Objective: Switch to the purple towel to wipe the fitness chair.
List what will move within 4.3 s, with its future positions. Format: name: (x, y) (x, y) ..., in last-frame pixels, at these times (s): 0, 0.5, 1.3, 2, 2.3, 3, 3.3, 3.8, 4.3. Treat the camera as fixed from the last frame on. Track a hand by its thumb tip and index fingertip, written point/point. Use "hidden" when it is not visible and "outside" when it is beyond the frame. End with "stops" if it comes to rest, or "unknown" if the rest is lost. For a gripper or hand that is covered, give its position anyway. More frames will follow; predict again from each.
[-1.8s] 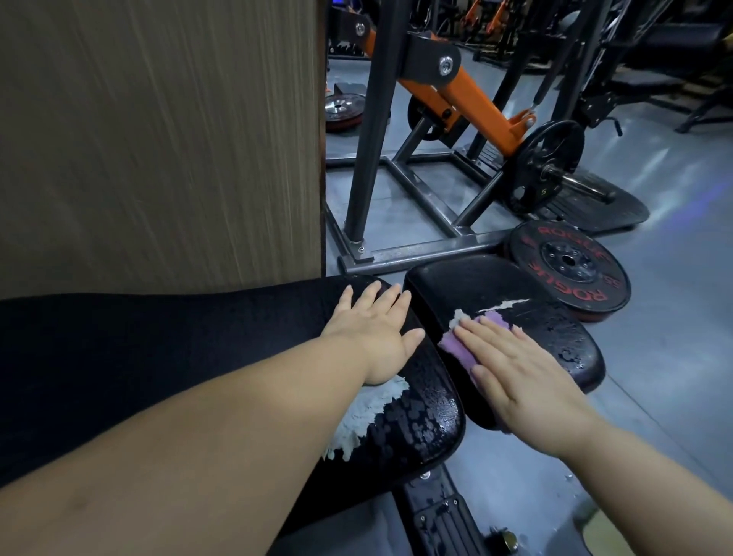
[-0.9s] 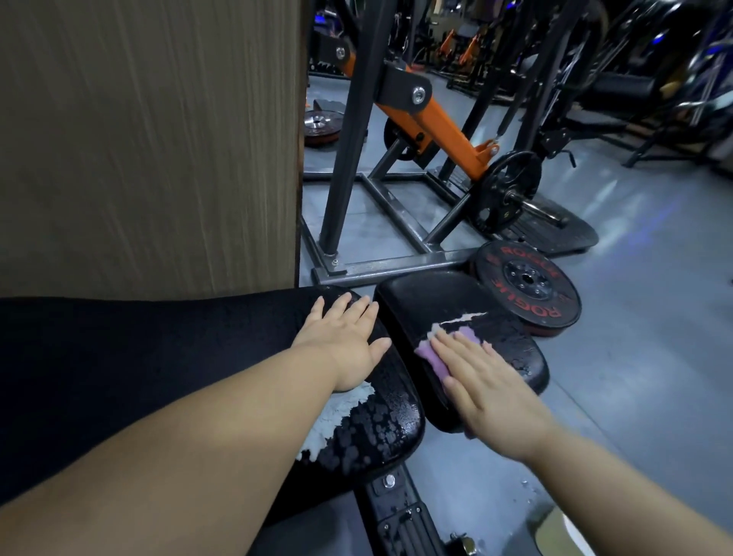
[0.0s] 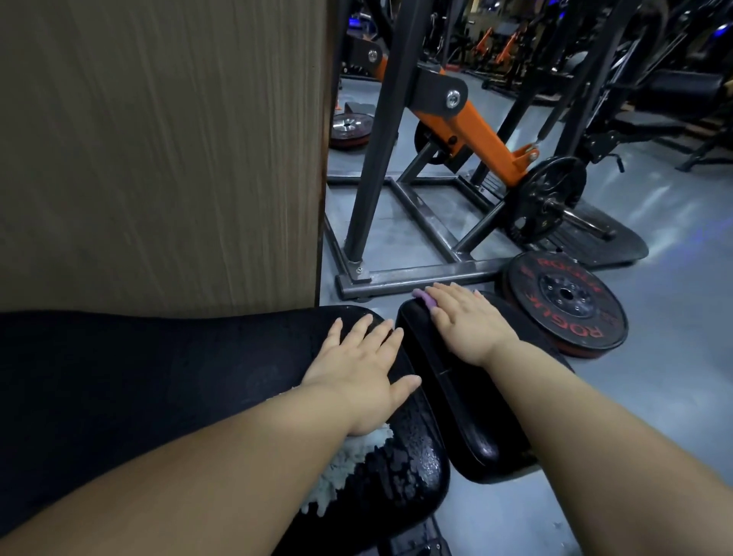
purple towel: (426, 298) (471, 372) (490, 375) (462, 294) (512, 369) (475, 303) (535, 382) (492, 302) (527, 389)
right hand: (431, 303)/(421, 284) (473, 401)/(452, 361) (496, 406)/(473, 360) (462, 303)/(460, 280) (515, 397)/(496, 352) (478, 315)/(478, 289) (535, 413)/(520, 362) (494, 312)/(493, 289) (517, 416)/(512, 368)

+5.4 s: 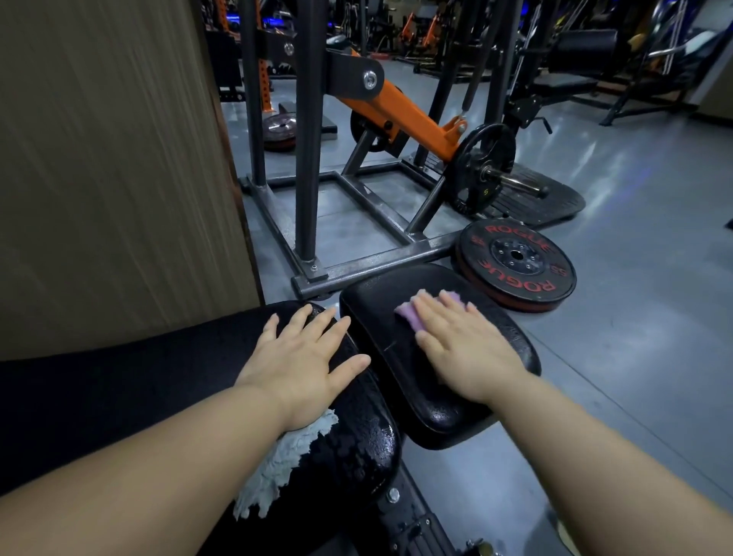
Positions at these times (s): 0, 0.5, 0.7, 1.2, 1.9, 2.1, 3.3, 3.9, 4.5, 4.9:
purple towel: (417, 311) (369, 304) (395, 282) (362, 292) (343, 282) (354, 276) hidden (471, 302) (475, 313) (490, 321)
left hand: (363, 354)/(349, 310) (366, 355)/(348, 308) (363, 355)/(346, 309) (364, 357)/(346, 311) (365, 354)/(348, 309) (365, 355)/(346, 310) (404, 330)/(389, 288) (420, 326)/(412, 289) (435, 326)/(417, 285) (437, 326)/(419, 285)
right hand: (418, 327)/(415, 292) (368, 320)/(364, 286) (402, 290)/(393, 264) (371, 296)/(358, 271) (354, 271)/(339, 280) (364, 266)/(358, 267) (395, 260)/(391, 269) (471, 293)/(471, 310) (474, 298)/(474, 317) (462, 295)/(467, 296)

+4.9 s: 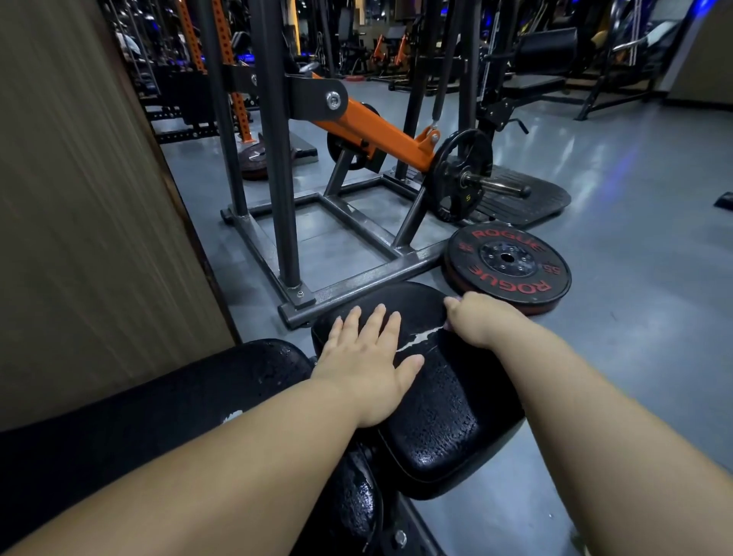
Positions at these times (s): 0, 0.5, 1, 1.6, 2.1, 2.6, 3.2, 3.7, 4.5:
purple towel: (477, 339) (499, 349) (465, 333) (476, 334) (528, 423) (516, 416) (491, 412) (517, 397) (442, 444)
left hand: (416, 352)/(395, 307) (416, 351)/(396, 307) (418, 350)/(398, 308) (417, 350)/(399, 307) (417, 350)/(399, 307) (417, 349)/(400, 307) (416, 349)/(399, 308) (417, 350)/(401, 308) (330, 364)/(313, 318)
right hand: (444, 313)/(450, 312) (493, 341)/(500, 367) (467, 316)/(466, 338) (479, 324)/(478, 335) (509, 427)/(550, 382) (495, 439)/(534, 392) (462, 464)/(494, 407) (502, 436)/(531, 383) (439, 496)/(420, 436)

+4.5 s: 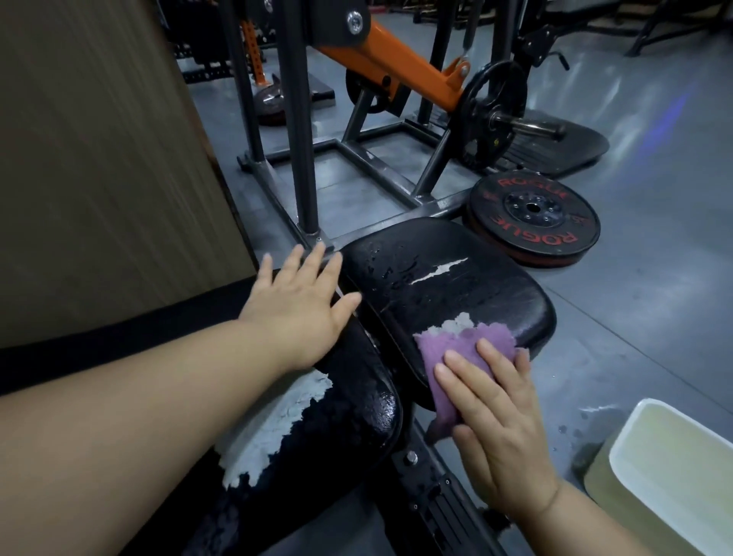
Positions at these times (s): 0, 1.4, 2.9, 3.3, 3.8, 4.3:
purple towel: (462, 361) (366, 310) (362, 282) (395, 302) (393, 275) (412, 253)
left hand: (355, 289)/(338, 247) (323, 299)/(305, 265) stops
right hand: (456, 405)/(441, 353) (363, 297)/(334, 267) (350, 295)/(350, 257) (385, 317)/(382, 265) (378, 285)/(383, 247) (396, 259)/(403, 228)

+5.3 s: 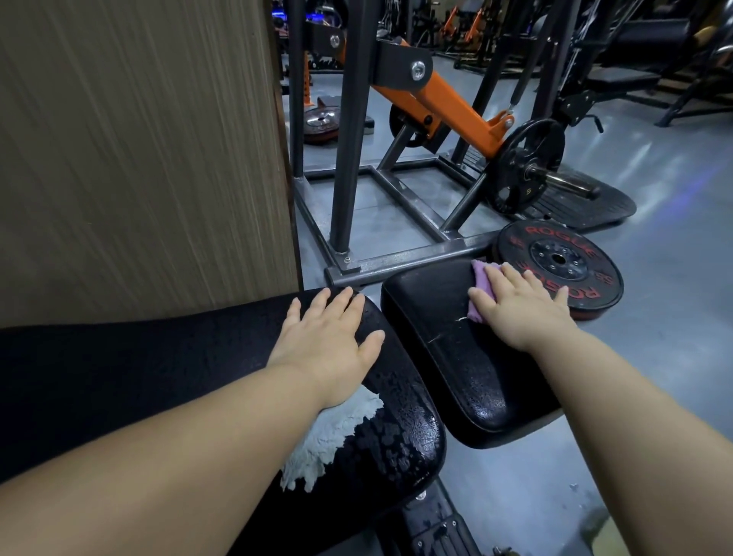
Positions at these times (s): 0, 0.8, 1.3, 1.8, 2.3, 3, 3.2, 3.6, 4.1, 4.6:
purple towel: (481, 287) (475, 361) (458, 380) (436, 403) (362, 369) (352, 334) (377, 398) (345, 321) (333, 297) (378, 405)
pale blue-grey towel: (324, 433) (309, 420) (503, 338) (489, 331) stops
left hand: (378, 325)/(361, 287) (351, 376)/(360, 371) (499, 295)/(497, 290) (315, 367)/(295, 316) (286, 379)/(284, 312) (294, 378)/(282, 323) stops
right hand: (471, 286)/(486, 263) (469, 377)/(459, 351) unknown

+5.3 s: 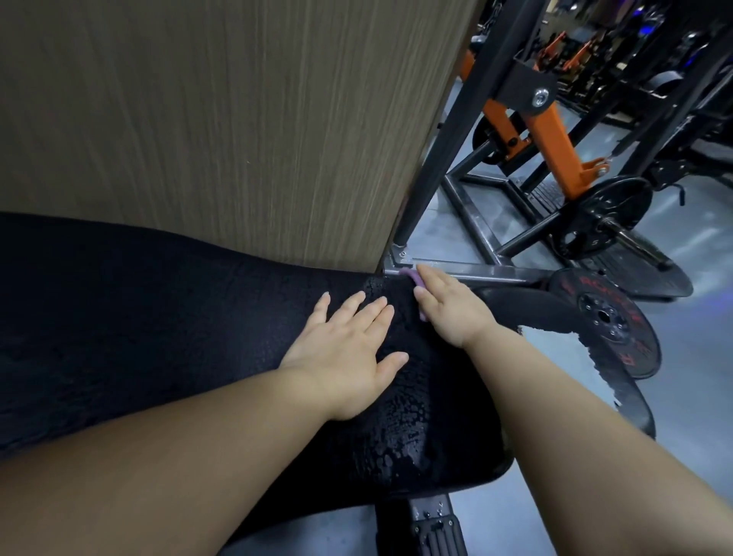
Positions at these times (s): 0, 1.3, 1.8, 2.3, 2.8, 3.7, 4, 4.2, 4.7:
purple towel: (417, 284) (422, 361) (433, 405) (445, 383) (445, 416) (416, 405) (425, 394) (430, 387) (403, 424)
left hand: (403, 347)/(390, 298) (356, 342)/(351, 294) (421, 424)/(416, 399) (457, 444)/(445, 438) (442, 410)/(445, 413) (440, 363)/(439, 363) (428, 358)/(441, 349) (426, 349)/(450, 347) (325, 396)/(345, 367)
right hand: (417, 286)/(417, 262) (419, 350)/(420, 321) (489, 414)/(480, 387) (466, 413)/(464, 397) (466, 391)/(454, 374) (421, 400)/(426, 356) (422, 376)/(431, 365) (426, 366)/(432, 365) (484, 443)/(465, 419)

